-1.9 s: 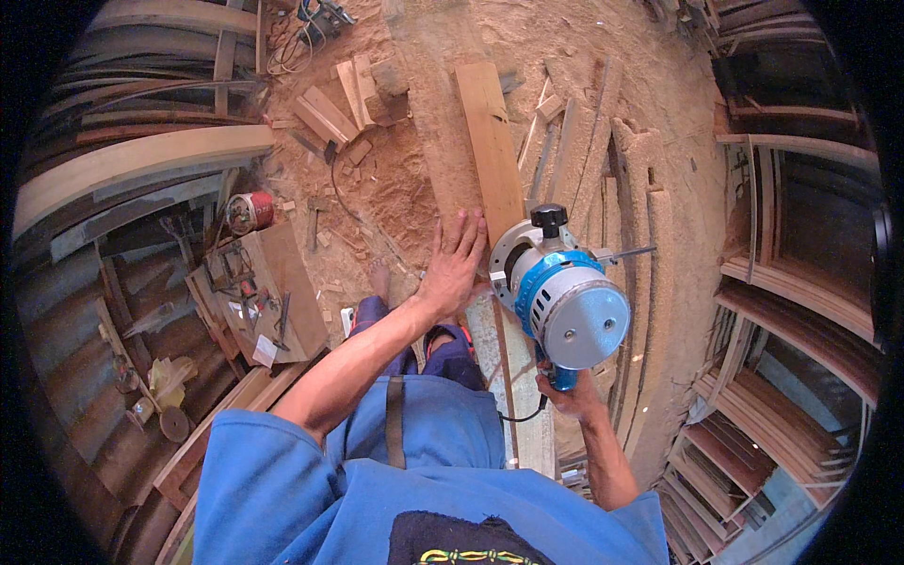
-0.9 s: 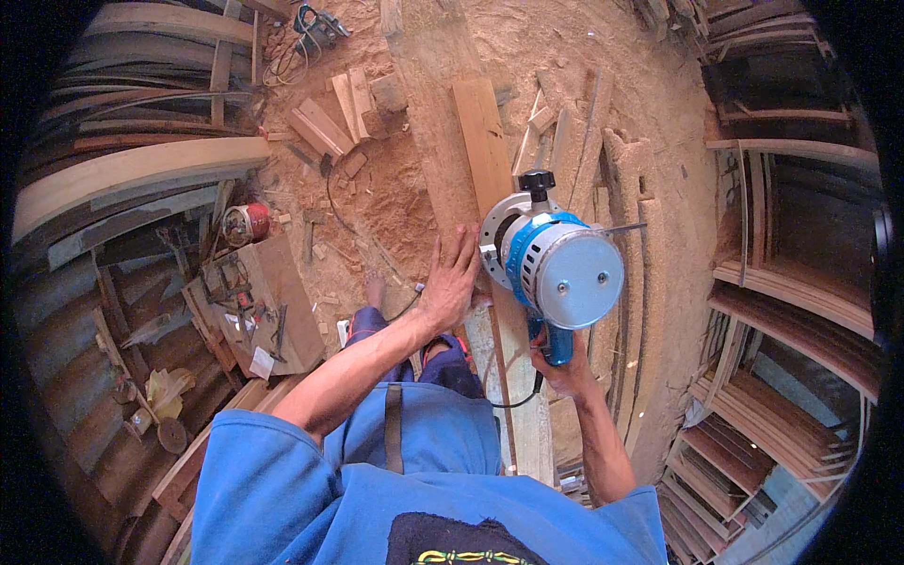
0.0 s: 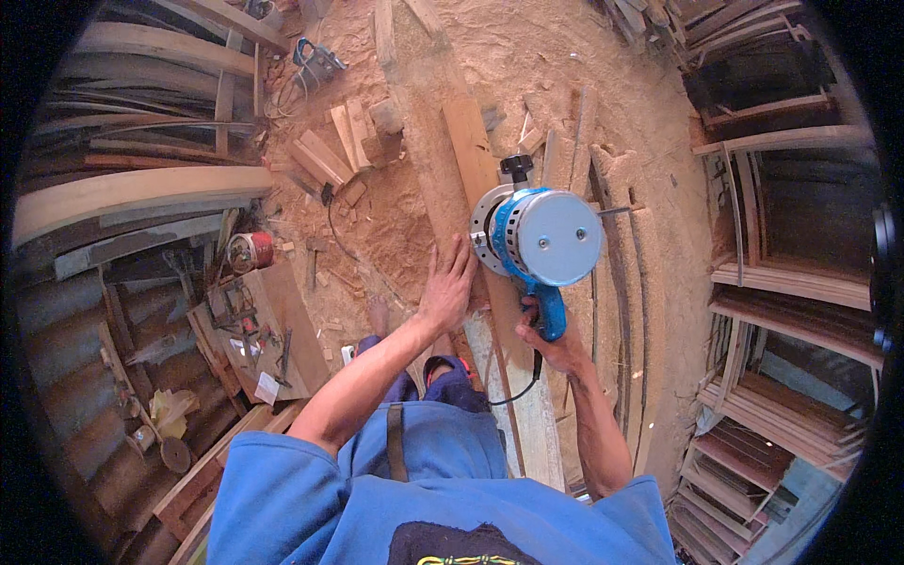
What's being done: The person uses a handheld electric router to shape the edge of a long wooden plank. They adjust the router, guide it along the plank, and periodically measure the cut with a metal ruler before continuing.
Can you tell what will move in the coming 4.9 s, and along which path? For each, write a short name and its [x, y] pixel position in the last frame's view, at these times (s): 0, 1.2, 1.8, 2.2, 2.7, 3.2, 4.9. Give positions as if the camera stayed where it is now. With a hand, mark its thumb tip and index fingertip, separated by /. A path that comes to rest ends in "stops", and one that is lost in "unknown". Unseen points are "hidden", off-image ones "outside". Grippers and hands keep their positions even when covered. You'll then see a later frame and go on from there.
blue and silver electric router: [537, 240] [647, 403] [632, 385] [638, 380] [641, 376] [651, 344] [358, 263]
long wooden plank with mortise slots: [490, 247] [494, 266] [499, 267] [488, 237] [488, 253] stops
right hand: [519, 330]/[527, 301] [627, 435]/[637, 424] [623, 425]/[632, 411] [629, 424]/[639, 408] [637, 421]/[645, 404] [639, 424]/[656, 391] [367, 270]/[362, 267]

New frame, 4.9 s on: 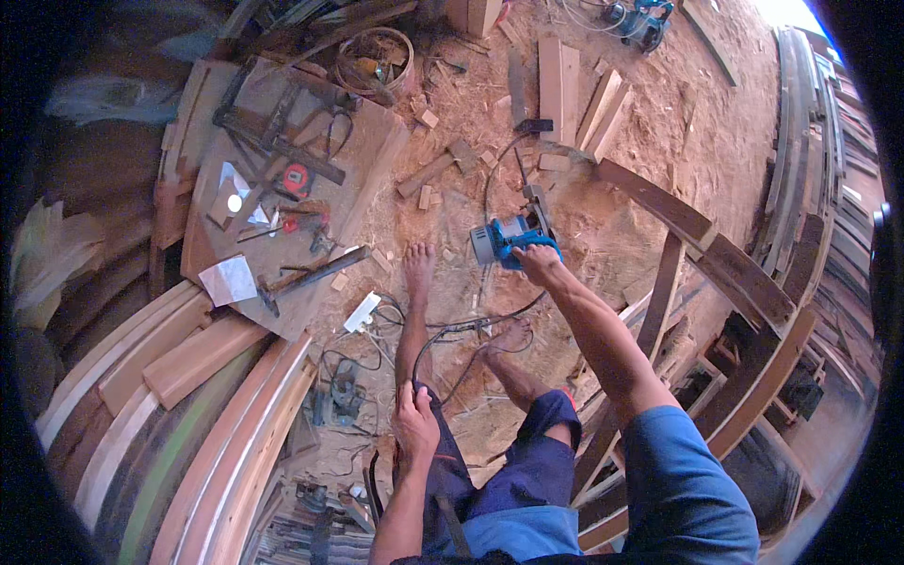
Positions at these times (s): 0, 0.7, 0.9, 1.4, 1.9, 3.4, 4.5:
blue and silver electric router: [514, 240] [493, 214] stops
long wooden plank with mortise slots: [709, 421] [709, 421] [709, 421] [709, 421] [709, 421] [709, 411] [686, 405]
metal try square ruler with black handle: [521, 102] [521, 102] [521, 102] [526, 96] [615, 245] [579, 520] [590, 521]
left hand: [425, 389]/[415, 384] [375, 330]/[370, 330] [372, 320]/[348, 314] [388, 293]/[364, 288] [523, 322]/[520, 304] [658, 482]/[675, 483] [643, 484]/[649, 483]
right hand: [528, 267]/[516, 251] [530, 139]/[529, 130] [558, 151]/[557, 137] [539, 133]/[538, 123] [572, 326]/[588, 296] [552, 543]/[557, 537] [563, 551]/[562, 545]

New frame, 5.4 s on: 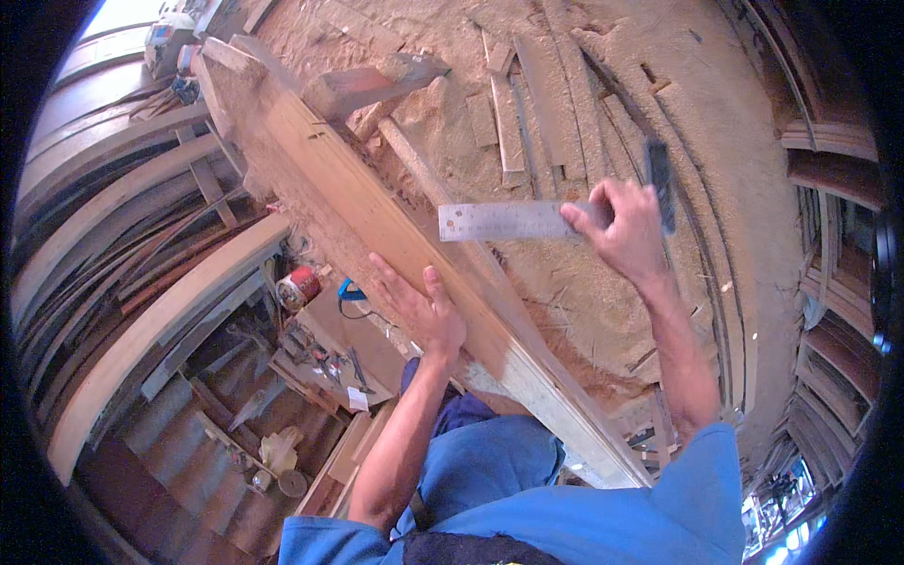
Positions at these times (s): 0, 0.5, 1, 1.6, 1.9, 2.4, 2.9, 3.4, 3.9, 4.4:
metal try square ruler with black handle: [551, 219] [508, 176] [494, 174] [486, 164] [483, 160] [487, 167] [487, 170] [485, 172] [483, 170] [482, 165]
right hand: [564, 216]/[598, 207] [522, 163]/[559, 134] [503, 159]/[537, 125] [495, 148]/[521, 108] [491, 145]/[519, 107] [498, 149]/[526, 114] [496, 153]/[531, 120] [496, 152]/[532, 122] [493, 147]/[532, 120] [490, 140]/[527, 114]

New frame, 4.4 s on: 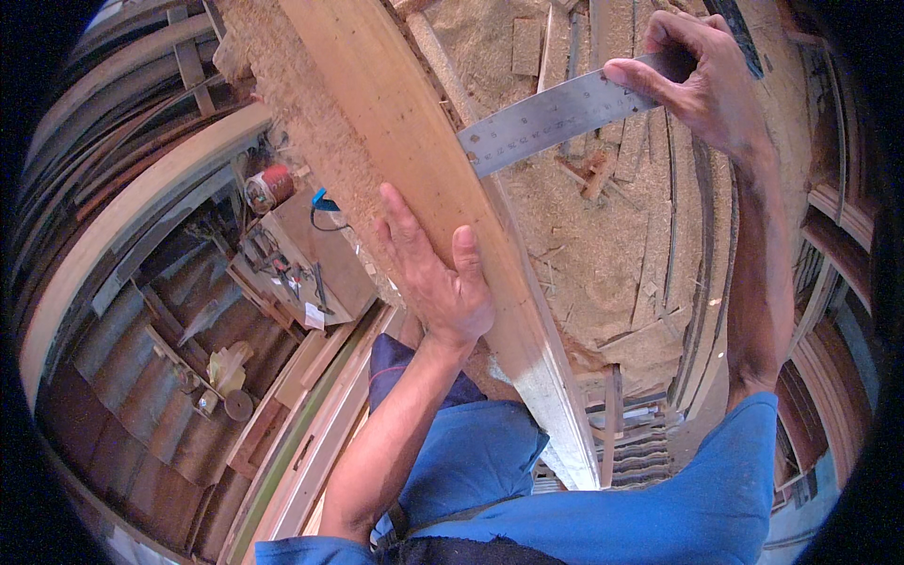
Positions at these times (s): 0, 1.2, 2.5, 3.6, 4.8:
long wooden plank with mortise slots: [428, 172] [428, 172] [428, 172] [428, 172] [394, 120]
metal try square ruler with black handle: [582, 103] [576, 121] [579, 110] [589, 125] [629, 386]
right hand: [610, 76]/[665, 69] [616, 86]/[673, 83] [609, 75]/[675, 74] [608, 84]/[675, 88] [625, 385]/[641, 364]

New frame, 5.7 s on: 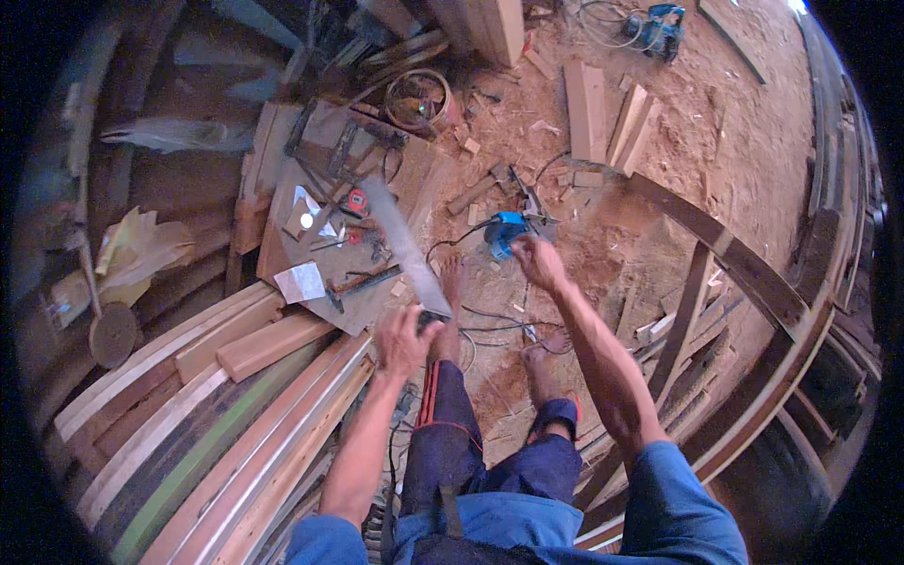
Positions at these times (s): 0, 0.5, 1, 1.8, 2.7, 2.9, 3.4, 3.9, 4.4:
blue and silver electric router: [514, 230] [531, 233] [534, 266] [555, 357] [757, 501] [809, 446] [829, 353] [819, 339] [822, 337]
metal try square ruler with black handle: [407, 254] [341, 237] [338, 231] [381, 274] hidden hidden hidden hidden hidden
left hand: [442, 326]/[420, 311] [374, 261]/[359, 263] [368, 261]/[349, 252] [430, 363]/[427, 356] [791, 436]/[797, 430] [849, 401]/[850, 389] [851, 317]/[841, 305] [840, 303]/[834, 299] [845, 302]/[836, 295]
right hand: [517, 251]/[522, 243] [495, 246]/[496, 240] [529, 302]/[527, 293] [543, 411]/[544, 377] [695, 550]/[719, 533] [750, 509]/[762, 497] [805, 406]/[811, 394] [796, 383]/[798, 381] [797, 384]/[806, 373]

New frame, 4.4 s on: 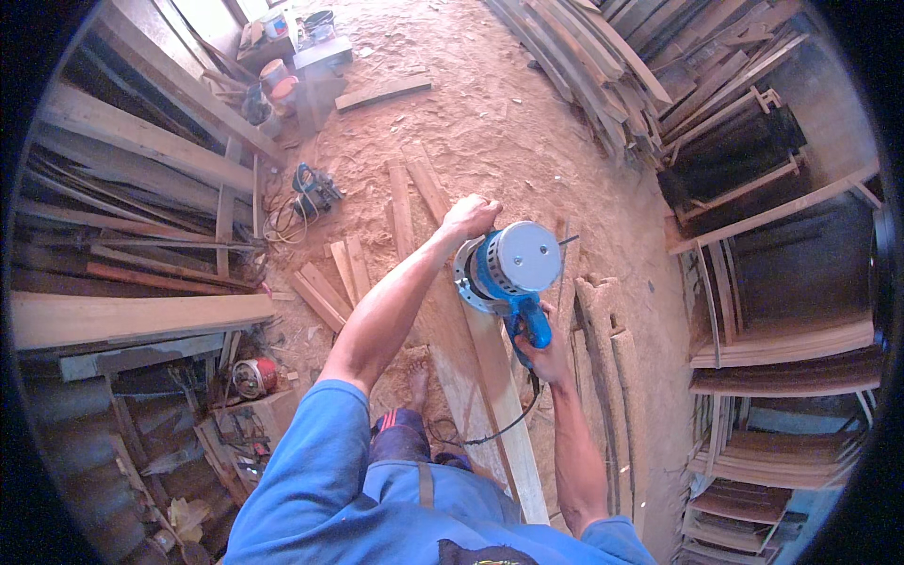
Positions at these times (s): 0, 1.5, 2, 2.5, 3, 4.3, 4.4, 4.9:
blue and silver electric router: [510, 270] [510, 281] [510, 281] [515, 299] [515, 319] [521, 381] [523, 381] [535, 390]
left hand: [497, 212]/[488, 219] [496, 222]/[487, 228] [494, 221]/[485, 229] [500, 236]/[488, 246] [503, 253]/[492, 265] [516, 317]/[505, 308] [521, 331]/[512, 317] [533, 337]/[508, 322]
right hand: [517, 340]/[523, 317] [522, 357]/[532, 314] [520, 356]/[530, 316] [523, 371]/[532, 331] [527, 389]/[537, 352] [528, 455]/[542, 422] stops

